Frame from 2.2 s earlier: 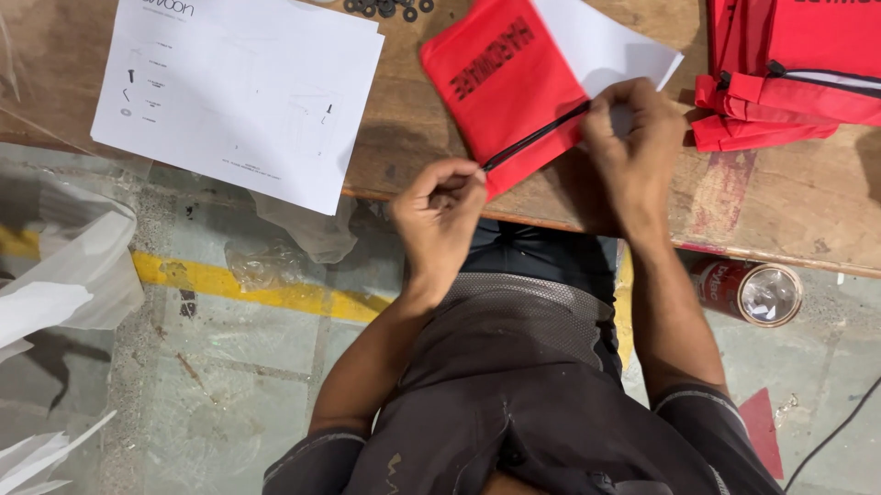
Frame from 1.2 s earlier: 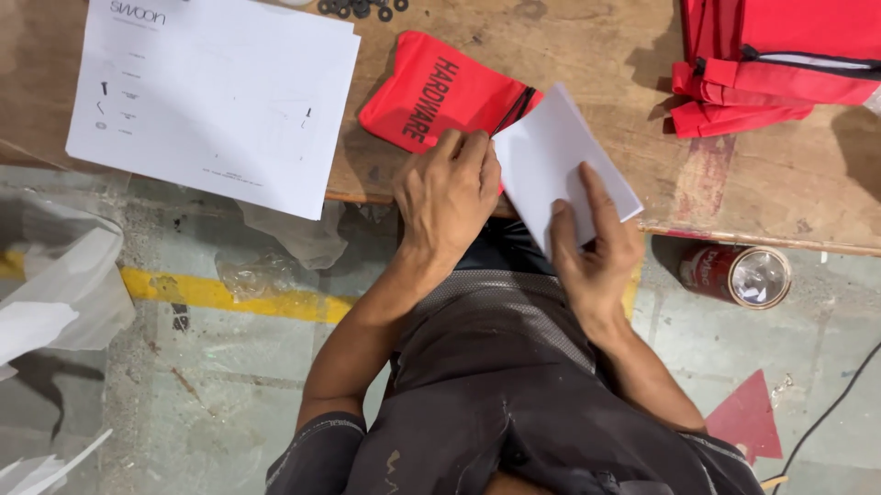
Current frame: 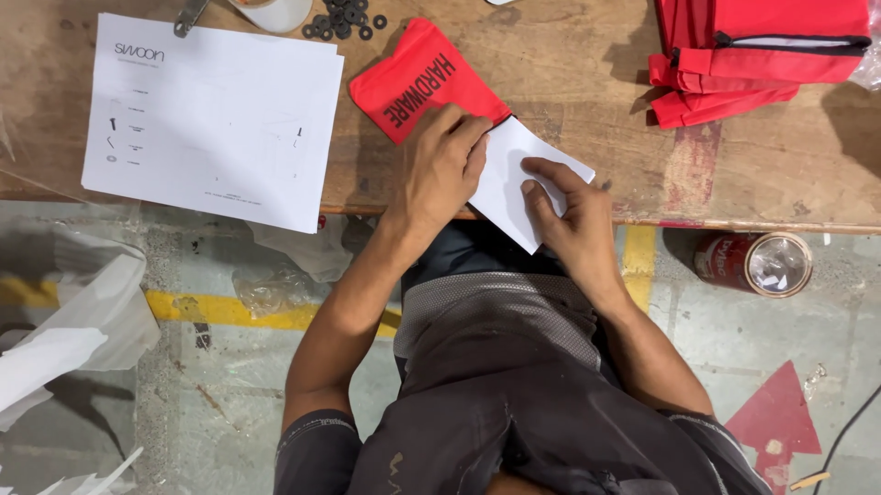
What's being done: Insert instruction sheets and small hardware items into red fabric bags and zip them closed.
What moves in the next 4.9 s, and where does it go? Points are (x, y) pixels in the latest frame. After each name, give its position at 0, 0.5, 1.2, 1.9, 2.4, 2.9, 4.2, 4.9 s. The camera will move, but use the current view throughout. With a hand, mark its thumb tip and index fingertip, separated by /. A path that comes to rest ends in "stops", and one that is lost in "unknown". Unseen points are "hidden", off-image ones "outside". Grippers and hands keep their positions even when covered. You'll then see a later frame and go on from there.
red HARDWARE zip bag: (427, 94) (424, 102) (414, 89) (466, 106) (466, 115) (455, 125) (441, 124) (448, 120)
folded white paper: (526, 179) (514, 166) (519, 159) (538, 157) (505, 173) (505, 158) (473, 178) (481, 171)
left hand: (487, 136)/(488, 121) (449, 176)/(442, 156) (473, 138)/(471, 134) (513, 169)/(517, 153) (493, 158)/(497, 141) (492, 148)/(489, 110) (454, 165)/(467, 111) (454, 161)/(463, 119)
right hand: (527, 187)/(524, 164) (521, 172)/(516, 157) (550, 192)/(578, 135) (529, 176)/(537, 154) (515, 181)/(526, 148) (509, 160)/(518, 160) (524, 198)/(502, 190) (487, 197)/(501, 175)

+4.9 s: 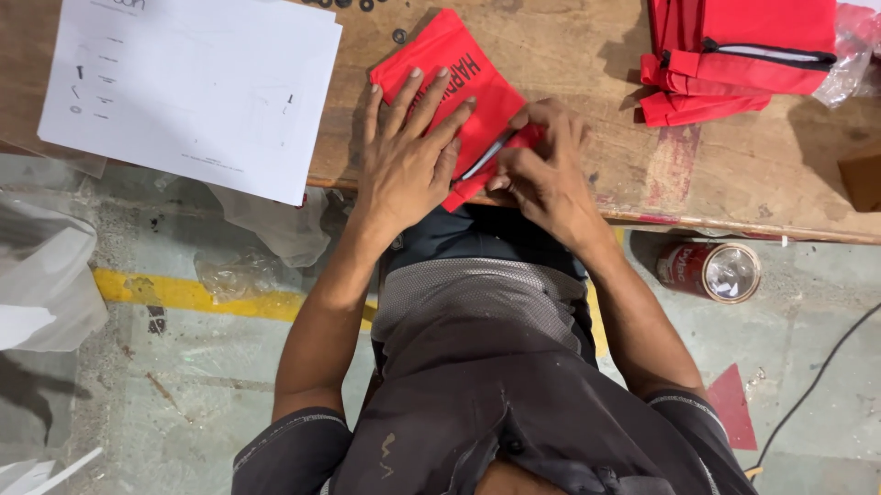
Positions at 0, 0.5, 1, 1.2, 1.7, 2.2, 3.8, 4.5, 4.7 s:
red HARDWARE zip bag: (454, 103) (465, 115) (743, 27) outside stops
folded white paper: (483, 157) (480, 177) hidden hidden hidden hidden hidden hidden hidden
Swoon parts diagram sheet: (190, 88) (190, 88) (190, 88) (190, 88) (190, 88) (224, 146) (172, 109) (180, 111) (180, 118)
left hand: (456, 145)/(469, 104) (460, 146)/(464, 93) (469, 155)/(446, 103) (447, 146)/(424, 107) (350, 198)/(313, 162) (336, 208)/(306, 166) (346, 184)/(342, 154) (340, 193)/(346, 165) (340, 178)/(341, 160)
right hand: (487, 184)/(503, 163) (491, 131)/(525, 75) (786, 32)/(780, 13) outside (542, 55)/(541, 41) (428, 121)/(417, 104) outside outside unknown

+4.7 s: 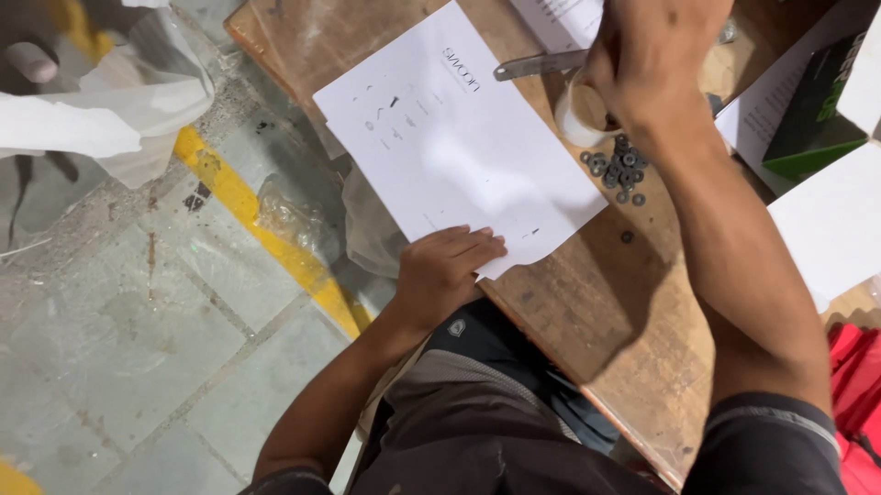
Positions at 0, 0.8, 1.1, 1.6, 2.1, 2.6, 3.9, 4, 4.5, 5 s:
Swoon parts diagram sheet: (458, 144) (437, 108) (422, 112) (376, 181) (605, 283) (715, 336) (767, 355) (744, 345) (679, 334) (612, 305)
Swoon care text sheet: (546, 39) (474, 194) (491, 222) (601, 254) (629, 380) (695, 341) (735, 331) (717, 320) (664, 315) (601, 286)
left hand: (487, 258)/(503, 248) (490, 279)/(474, 277) (492, 301)/(478, 305) (318, 245)/(316, 230) (563, 337)/(585, 339) (588, 379)/(586, 267) (588, 255)/(589, 227) (578, 243)/(580, 219) (544, 232)/(553, 230) (541, 244)/(558, 249)

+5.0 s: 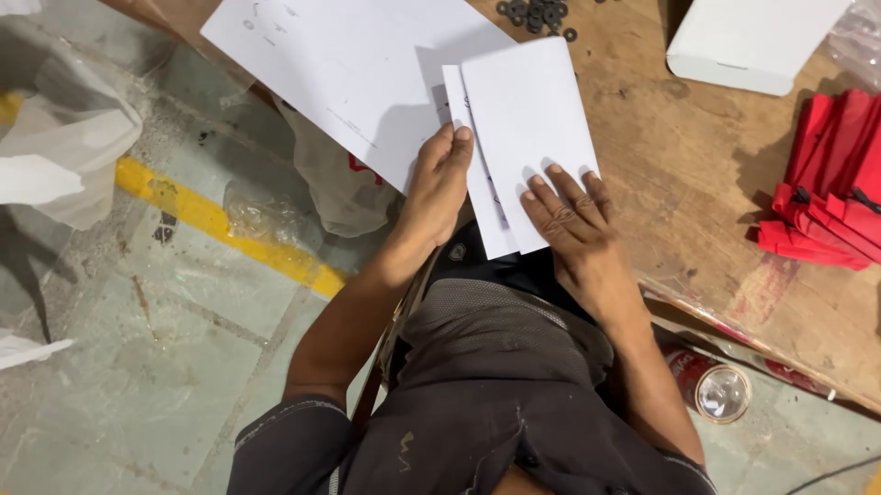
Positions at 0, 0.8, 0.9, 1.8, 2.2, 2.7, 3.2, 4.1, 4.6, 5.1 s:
Swoon parts diagram sheet: (526, 138) (514, 145) (513, 145) (513, 179) (506, 181) (516, 179) (579, 164) (544, 140) (577, 144) (542, 154)
Swoon care text sheet: (526, 138) (514, 145) (513, 145) (513, 179) (506, 181) (516, 179) (579, 164) (544, 140) (577, 144) (542, 154)
left hand: (465, 129)/(488, 132) (466, 131)/(485, 148) (467, 133)/(484, 150) (476, 189)/(478, 127) (472, 189)/(475, 131) (474, 185)/(477, 129) (523, 151)/(555, 95) (549, 250)/(556, 220) (548, 246)/(553, 218) (524, 223)/(532, 220)
right hand: (567, 233)/(531, 189) (533, 237)/(492, 199) (523, 251)/(495, 203) (513, 189)/(540, 122) (510, 167)/(540, 113) (565, 293)/(593, 239) (602, 209)/(593, 198) (568, 213)/(572, 164) (618, 194)/(637, 154) (559, 229)/(555, 186)

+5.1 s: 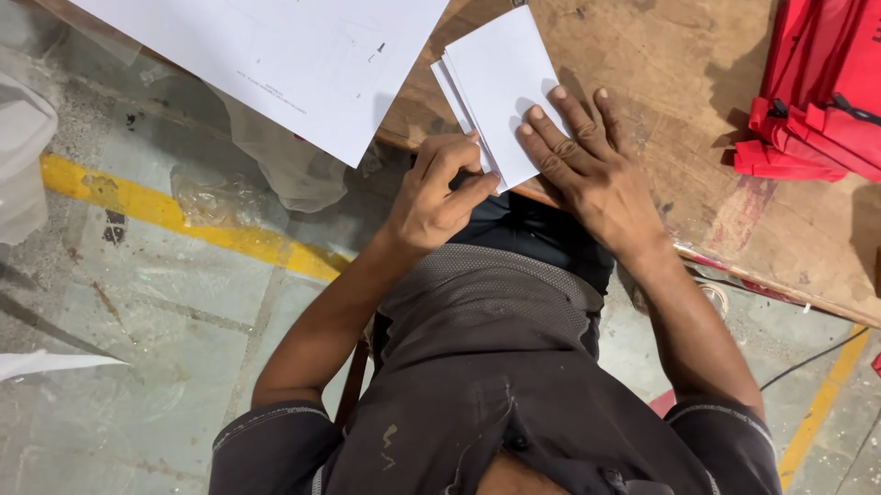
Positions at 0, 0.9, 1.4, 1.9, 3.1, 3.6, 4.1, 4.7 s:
left hand: (492, 179)/(499, 174) (490, 182)/(496, 194) (493, 188)/(513, 181) (486, 189)/(513, 184) (487, 199)/(506, 189) (470, 168)/(474, 162) (437, 170)/(446, 110) (453, 166)/(469, 103)
right hand: (532, 178)/(522, 131) (560, 167)/(581, 94) (567, 167)/(571, 125) (567, 168)/(566, 131) (576, 153)/(579, 138) (564, 169)/(568, 137) (554, 153)/(559, 122) (537, 114)/(567, 86)

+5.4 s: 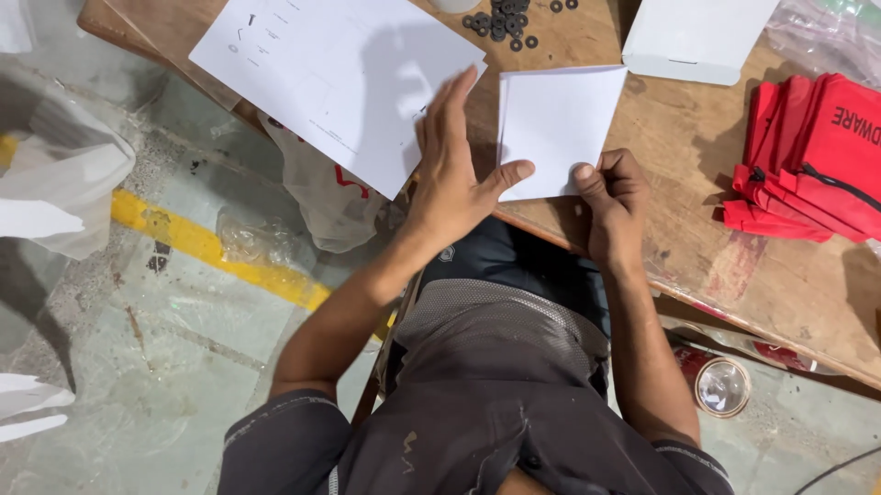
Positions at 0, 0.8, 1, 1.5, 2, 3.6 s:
Swoon parts diagram sheet: (555, 131) (562, 178) (571, 181) (555, 177) (549, 177) (558, 188)
Swoon care text sheet: (555, 131) (562, 178) (571, 181) (555, 177) (549, 177) (558, 188)
left hand: (527, 181)/(489, 83) (500, 175)/(504, 158) (503, 175)/(507, 163) (493, 181)/(492, 164) (491, 174)/(489, 167) outside
right hand: (581, 164)/(583, 176) (595, 189)/(602, 183) (581, 198)/(579, 186) (571, 197)/(569, 196) (565, 195)/(559, 199) (573, 208)/(570, 207)

